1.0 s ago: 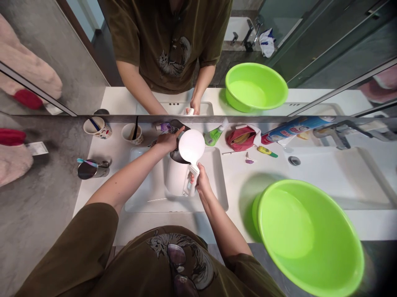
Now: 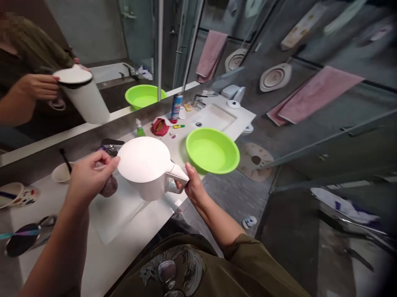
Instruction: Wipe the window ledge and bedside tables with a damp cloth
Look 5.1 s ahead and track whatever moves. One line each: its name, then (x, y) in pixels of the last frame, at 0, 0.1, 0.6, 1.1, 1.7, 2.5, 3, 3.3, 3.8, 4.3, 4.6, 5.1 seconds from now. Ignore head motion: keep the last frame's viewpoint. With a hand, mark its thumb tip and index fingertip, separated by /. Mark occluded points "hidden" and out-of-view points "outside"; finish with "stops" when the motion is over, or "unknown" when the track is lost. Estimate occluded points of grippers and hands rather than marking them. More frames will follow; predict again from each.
white electric kettle: (148, 171) (161, 172) (308, 167) (316, 128) (270, 88) (253, 89) (246, 92) (247, 93) (247, 93) (247, 93) hidden hidden
pinkish waffle-weave cloth: (109, 186) (121, 188) (291, 172) (292, 123) (264, 97) (254, 97) (252, 98) (251, 110) (255, 111) (272, 125) (289, 170) (253, 238)
left hand: (119, 159)/(109, 168) (133, 162)/(123, 171) (302, 148)/(285, 155) (313, 110)/(303, 116) (270, 86)/(263, 84) (255, 88)/(244, 89) (252, 90)/(243, 87) (249, 103)/(242, 103) (251, 103)/(246, 107) (276, 123)/(263, 127) (306, 186)/(287, 182) outside
right hand: (185, 162)/(177, 183) (203, 165)/(192, 185) (382, 166)/(351, 179) (357, 127)/(342, 135) (288, 85)/(282, 92) unknown

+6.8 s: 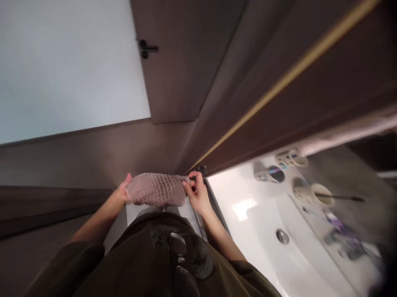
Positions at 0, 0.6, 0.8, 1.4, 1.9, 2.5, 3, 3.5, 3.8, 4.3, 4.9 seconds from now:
pinkish waffle-weave cloth: (156, 190) (118, 144) (99, 124) (138, 82) (156, 62) (148, 55) (154, 48) (149, 61) (149, 68) (147, 79) (128, 155)
left hand: (137, 179)/(151, 185) (101, 152)/(102, 145) (80, 126)/(82, 127) (114, 82)/(115, 85) (143, 58)/(148, 57) (143, 58)/(149, 56) unknown
right hand: (184, 180)/(186, 175) (131, 137)/(133, 141) (114, 116)/(119, 121) unknown

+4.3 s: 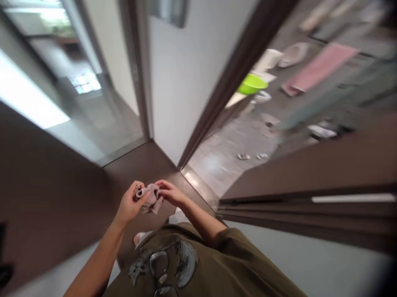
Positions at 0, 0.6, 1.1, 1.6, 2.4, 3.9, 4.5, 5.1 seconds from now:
pinkish waffle-weave cloth: (150, 198) (258, 156) (334, 135) (365, 133) (356, 139) (289, 146) (250, 186) outside
left hand: (151, 193)/(144, 192) (265, 137)/(255, 138) (317, 132)/(311, 132) (342, 131)/(340, 134) (338, 129)/(351, 135) (289, 155)/(286, 156) (241, 194)/(239, 192) outside
right hand: (158, 194)/(157, 187) (267, 159)/(258, 162) (339, 134)/(340, 137) (366, 133)/(366, 132) (354, 134)/(339, 138) (290, 144)/(289, 146) (265, 185)/(257, 190) outside

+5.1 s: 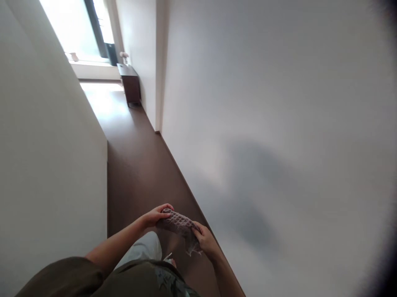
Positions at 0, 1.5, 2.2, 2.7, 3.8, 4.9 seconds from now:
pinkish waffle-weave cloth: (180, 228) (133, 99) (88, 84) (51, 77) (65, 71) (84, 55)
left hand: (171, 213)/(172, 209) (127, 99)/(128, 99) (83, 84)/(84, 86) (43, 75)/(44, 78) (60, 69)/(61, 70) (84, 51)/(84, 53)
right hand: (188, 223)/(183, 224) (138, 98)/(137, 100) (91, 83)/(92, 85) (54, 75)/(55, 77) (67, 71)/(68, 73) (86, 56)/(87, 58)

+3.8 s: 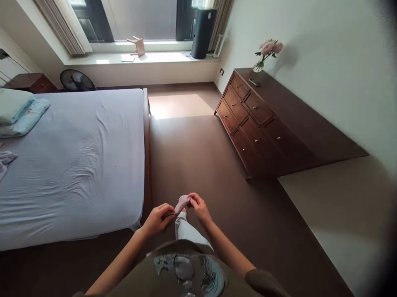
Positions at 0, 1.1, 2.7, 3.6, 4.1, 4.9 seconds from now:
pinkish waffle-weave cloth: (182, 204) (181, 62) (88, 39) (62, 82) (58, 87) (53, 95)
left hand: (173, 215)/(175, 216) (182, 52)/(181, 57) (99, 57)/(99, 60) (58, 80)/(59, 81) (61, 93)/(61, 94) (67, 96)/(66, 97)
right hand: (188, 198)/(187, 199) (185, 63)/(185, 68) (86, 37)/(85, 40) (61, 81)/(59, 82) (61, 89)/(57, 87) (55, 95)/(51, 95)

